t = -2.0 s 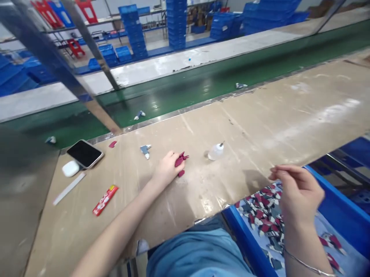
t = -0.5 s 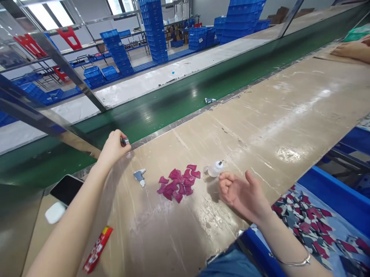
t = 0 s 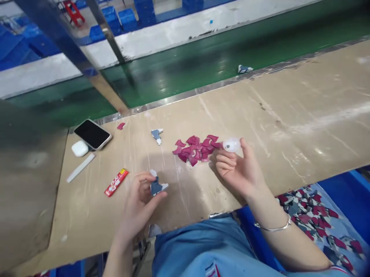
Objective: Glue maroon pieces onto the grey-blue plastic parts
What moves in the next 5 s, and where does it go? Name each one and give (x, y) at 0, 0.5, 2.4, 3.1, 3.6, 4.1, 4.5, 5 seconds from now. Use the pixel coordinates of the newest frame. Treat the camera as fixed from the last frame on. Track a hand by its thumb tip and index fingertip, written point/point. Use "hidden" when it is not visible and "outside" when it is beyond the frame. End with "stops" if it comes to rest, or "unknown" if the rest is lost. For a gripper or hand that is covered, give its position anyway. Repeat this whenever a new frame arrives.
grey-blue plastic part: (156, 185) (146, 190) (150, 182) (152, 181) (152, 181) (153, 181) (154, 179) (166, 177)
clear glue bottle with needle tip: (231, 145) (205, 166) (198, 193) (206, 192) (204, 185) (202, 185) (209, 179) (255, 145)
left hand: (161, 188)/(155, 180) (169, 192)/(154, 172) (172, 195)/(165, 171) (175, 191)/(166, 170) (175, 191)/(166, 170) (174, 192)/(166, 170) (174, 192)/(165, 170) (170, 189)/(162, 172)
right hand: (236, 138)/(231, 151) (200, 166)/(198, 169) (187, 203)/(188, 188) (190, 197)/(195, 191) (195, 197)/(195, 177) (188, 197)/(184, 171) (206, 188)/(199, 174) (283, 152)/(242, 152)

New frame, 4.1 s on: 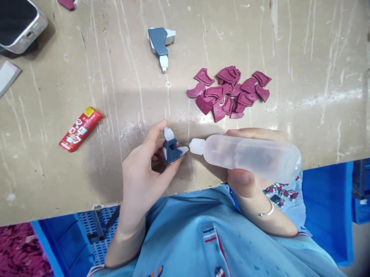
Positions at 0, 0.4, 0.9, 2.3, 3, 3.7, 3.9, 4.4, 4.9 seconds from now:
clear glue bottle with needle tip: (247, 155) (266, 148) (350, 97) stops
curved maroon piece: hidden hidden hidden (175, 153) (170, 149) (169, 160) (169, 160) (168, 158) (166, 160)
left hand: (178, 154)/(171, 121) (177, 154)/(168, 121) (172, 149)/(160, 124) (170, 156)/(167, 124) (167, 158)/(162, 124) (181, 162)/(160, 133) (183, 164)/(164, 132) (179, 162)/(161, 129) (185, 164)/(164, 133)
right hand: (216, 172)/(209, 127) (277, 167)/(240, 135) outside/(337, 105) (190, 174)/(173, 164) (173, 167)/(167, 163) (180, 172)/(189, 160) (180, 171)/(188, 159) (178, 165)/(188, 162) (177, 165)/(190, 169)

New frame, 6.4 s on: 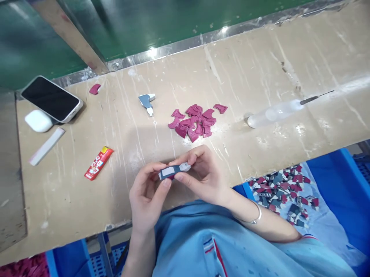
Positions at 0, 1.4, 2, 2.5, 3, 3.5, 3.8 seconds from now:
grey-blue plastic part: (173, 171) (267, 143) (279, 143) stops
grey-blue plastic part: (146, 102) (141, 114) (142, 137) (135, 164) (150, 164) (165, 168) (165, 167)
clear glue bottle with needle tip: (274, 114) (274, 114) (274, 114) (274, 114) (238, 137) (205, 164) (201, 167)
curved maroon piece: (170, 178) hidden hidden hidden (279, 142) stops
left hand: (170, 177)/(166, 168) (148, 118)/(143, 110) (146, 145)/(138, 140) (138, 173)/(125, 157) (156, 170)/(150, 164) (174, 173)/(163, 165) (176, 173)/(164, 165)
right hand: (174, 177)/(190, 168) (279, 135)/(264, 140) (294, 135)/(259, 139) (297, 107)/(255, 104) (256, 122)/(223, 133) (195, 175)/(192, 156) (192, 180)/(188, 159)

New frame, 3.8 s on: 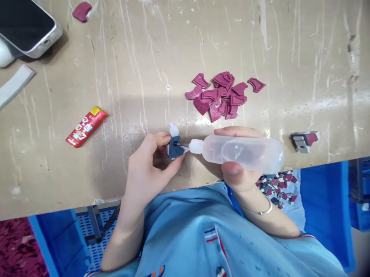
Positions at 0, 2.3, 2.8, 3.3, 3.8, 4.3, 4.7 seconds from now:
grey-blue plastic part: (175, 145) (176, 148) (178, 147) (179, 146) (185, 150) (183, 151) (179, 148)
clear glue bottle with needle tip: (239, 152) hidden hidden hidden (321, 97) stops
curved maroon piece: hidden hidden hidden hidden hidden (239, 99) (185, 150)
left hand: (184, 155)/(173, 143) (180, 156)/(177, 143) (182, 157)/(178, 143) (182, 157)/(176, 145) (181, 158)/(175, 154) (181, 157)/(176, 151) (182, 158)/(176, 151)

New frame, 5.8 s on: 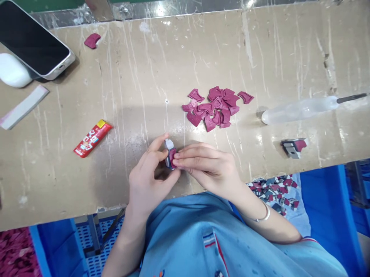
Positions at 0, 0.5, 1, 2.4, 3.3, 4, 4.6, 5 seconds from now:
grey-blue plastic part: (171, 156) (170, 160) (171, 163) (170, 160) (180, 161) (185, 164) (183, 159) (183, 158)
curved maroon piece: (173, 158) (168, 163) (168, 166) (167, 164) (182, 167) (187, 170) (184, 166) (180, 166)
left hand: (175, 164)/(172, 160) (180, 169)/(165, 163) (179, 170)/(163, 164) (181, 168)/(160, 162) (177, 168)/(167, 153) (179, 171)/(162, 162) (177, 166)/(164, 159) (180, 167)/(170, 154)
right hand: (182, 164)/(170, 168) (183, 173)/(177, 167) (180, 175)/(188, 167) (180, 173)/(183, 168) (181, 169)/(198, 145) (179, 171)/(205, 152) (180, 166)/(205, 148) (181, 163)/(205, 149)

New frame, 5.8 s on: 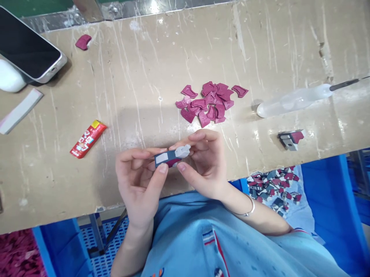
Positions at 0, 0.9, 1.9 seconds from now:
grey-blue plastic part: (172, 155) (171, 166) (169, 170)
curved maroon piece: (173, 162) (174, 174) hidden
left hand: (168, 161)/(151, 157) (185, 171)/(171, 162) (179, 170)/(167, 165)
right hand: (174, 166)/(189, 142) (193, 167)/(168, 169) (178, 169)/(169, 166)

